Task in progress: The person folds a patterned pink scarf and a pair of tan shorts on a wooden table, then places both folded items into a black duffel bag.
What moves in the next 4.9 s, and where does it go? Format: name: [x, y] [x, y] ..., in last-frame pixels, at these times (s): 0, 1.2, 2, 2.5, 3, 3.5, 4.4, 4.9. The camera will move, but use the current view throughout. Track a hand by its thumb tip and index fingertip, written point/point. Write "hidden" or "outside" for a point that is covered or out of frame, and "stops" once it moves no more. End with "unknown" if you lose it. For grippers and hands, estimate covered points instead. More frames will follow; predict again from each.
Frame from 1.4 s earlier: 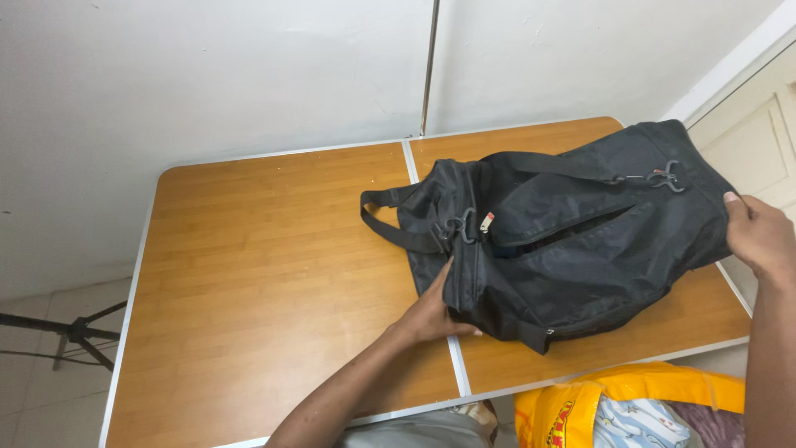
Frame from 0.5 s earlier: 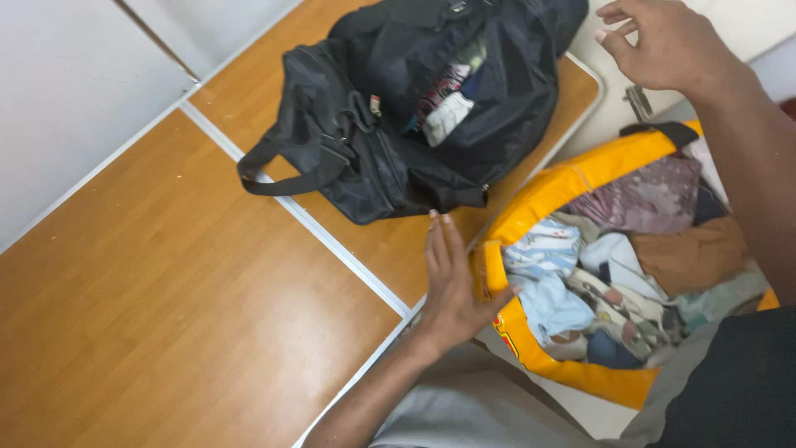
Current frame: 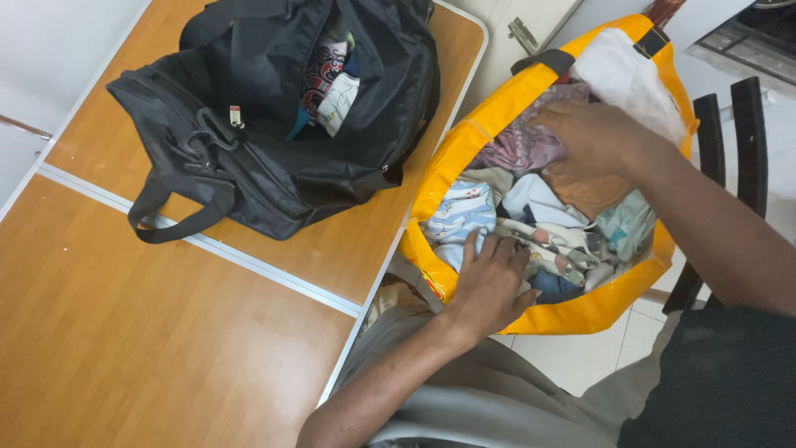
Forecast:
black duffel bag: [296, 109] [296, 109] [296, 109] [296, 109] [296, 109] [244, 112] [237, 115] [237, 115]
patterned pink scarf: [529, 137] [430, 332] outside [95, 411] [138, 350] [132, 354] [122, 363] [134, 348]
left hand: [535, 298]/[524, 253] [419, 274]/[396, 292] outside outside [150, 369]/[129, 374] [215, 359]/[201, 360] [211, 352]/[202, 345] [187, 357]/[196, 354]
right hand: [548, 165]/[533, 123] [498, 159]/[514, 155] [107, 434]/outside [0, 383]/[68, 357] [152, 241]/[150, 227] [216, 191]/[203, 177] [178, 348]/[194, 322] [204, 283]/[204, 276]

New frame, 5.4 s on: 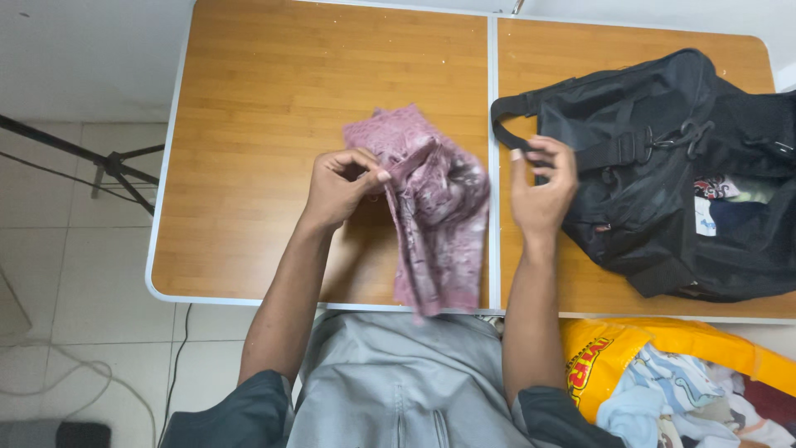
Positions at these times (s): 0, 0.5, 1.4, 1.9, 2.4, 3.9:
patterned pink scarf: [429, 205] [408, 206] [438, 179] [400, 176] [397, 170] [397, 105]
left hand: [388, 171]/[380, 174] [399, 167]/[394, 167] [246, 133]/[239, 131] [204, 107]/[206, 108] [416, 260]/[401, 229] [346, 64]/[339, 61]
right hand: [515, 158]/[530, 148] [456, 178]/[451, 169] [588, 107]/[579, 100] [593, 118]/[584, 114] [461, 208]/[462, 181] [455, 64]/[469, 61]

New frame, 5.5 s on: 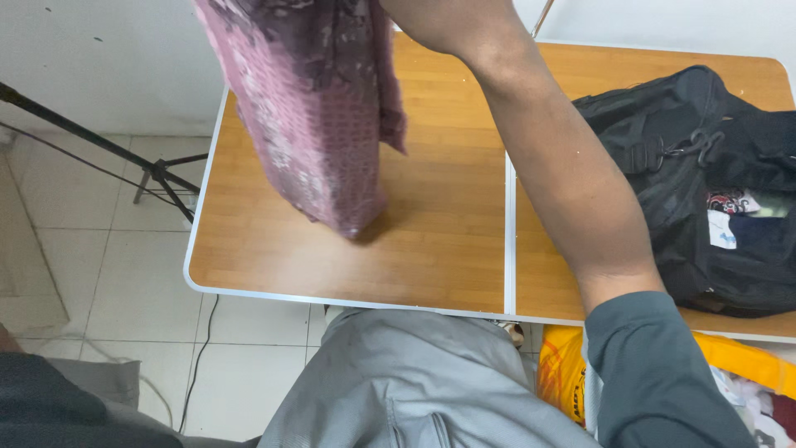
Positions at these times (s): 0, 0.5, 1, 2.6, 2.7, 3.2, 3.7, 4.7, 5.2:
black duffel bag: [703, 193] [703, 193] [703, 193] [703, 193] [703, 193] [703, 193] [703, 193] [660, 167] [613, 168]
patterned pink scarf: hidden [382, 69] [410, 109] [359, 32] [368, 79] [388, 169] [388, 183] [374, 176] [369, 172]

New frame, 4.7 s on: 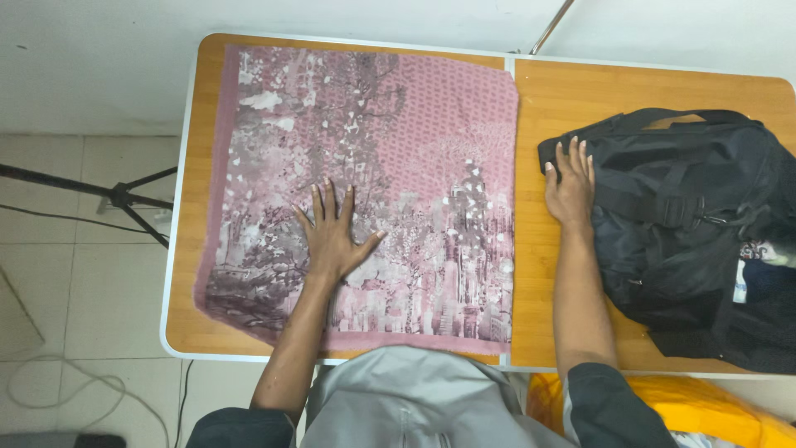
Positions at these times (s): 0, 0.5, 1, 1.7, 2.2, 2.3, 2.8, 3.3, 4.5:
black duffel bag: [711, 239] [627, 218] stops
patterned pink scarf: [363, 199] [357, 192] [364, 189] [361, 185] [359, 188] [357, 188] [354, 188] [343, 193] [330, 193]
left hand: [383, 235]/[347, 185] [287, 257]/[241, 235] [265, 276]/[218, 258] [265, 277]/[218, 258] [268, 276]/[218, 258] [271, 273]/[220, 251] [346, 208]/[321, 171] [280, 272]/[250, 237] [272, 223]/[265, 194]
right hand: [547, 166]/[556, 144] [494, 133]/[497, 108] [511, 66]/[528, 89] [498, 80]/[491, 77] [473, 90]/[488, 55] [435, 112]/[451, 77] [368, 161]/[380, 126] [377, 160]/[396, 122] [299, 226]/[289, 214]

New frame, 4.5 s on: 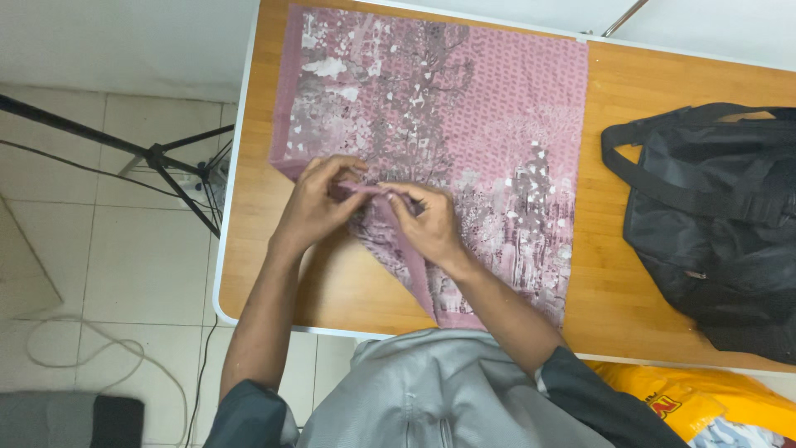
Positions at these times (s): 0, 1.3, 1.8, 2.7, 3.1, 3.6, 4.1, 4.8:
patterned pink scarf: [429, 168] [463, 134] [469, 112] [467, 122] [445, 127] [413, 164] [410, 166] [436, 190]
left hand: [368, 195]/[366, 163] [455, 203]/[446, 153] [397, 83]/[368, 33] [392, 100]/[368, 59] [365, 124]/[337, 79] [284, 140]/[249, 109] [232, 84]/[186, 88] [353, 76]/[355, 69]
right hand: [390, 200]/[381, 186] [560, 58]/[555, 55] [588, 9]/[585, 18] [575, 44]/[578, 36] [550, 53]/[554, 49] [498, 58]/[501, 57] [494, 68]/[502, 64] [487, 170]/[482, 148]

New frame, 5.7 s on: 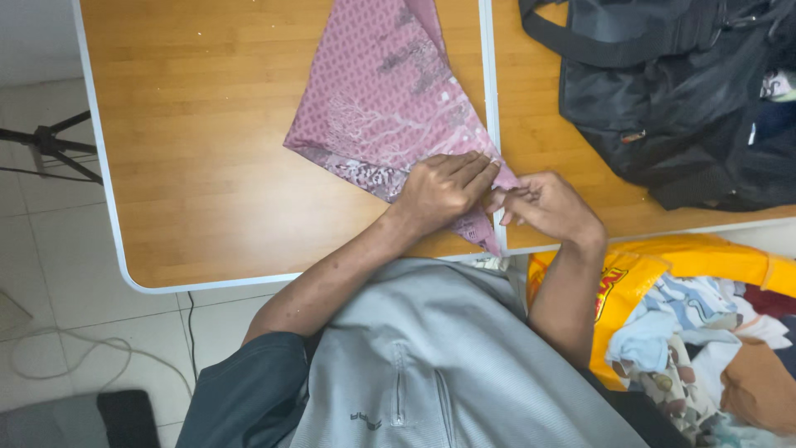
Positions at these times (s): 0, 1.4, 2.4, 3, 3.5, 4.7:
patterned pink scarf: [392, 112] [392, 127] [387, 118] [391, 122] [363, 110] [400, 89]
left hand: [484, 188]/[490, 166] [471, 279]/[477, 244] [308, 146]/[291, 131] [296, 138]/[286, 143] [281, 67]/[260, 62] [350, 2]/outside
right hand: [501, 200]/[495, 206] [404, 139]/[401, 98] [401, 20]/outside outside outside [390, 47]/[378, 35]

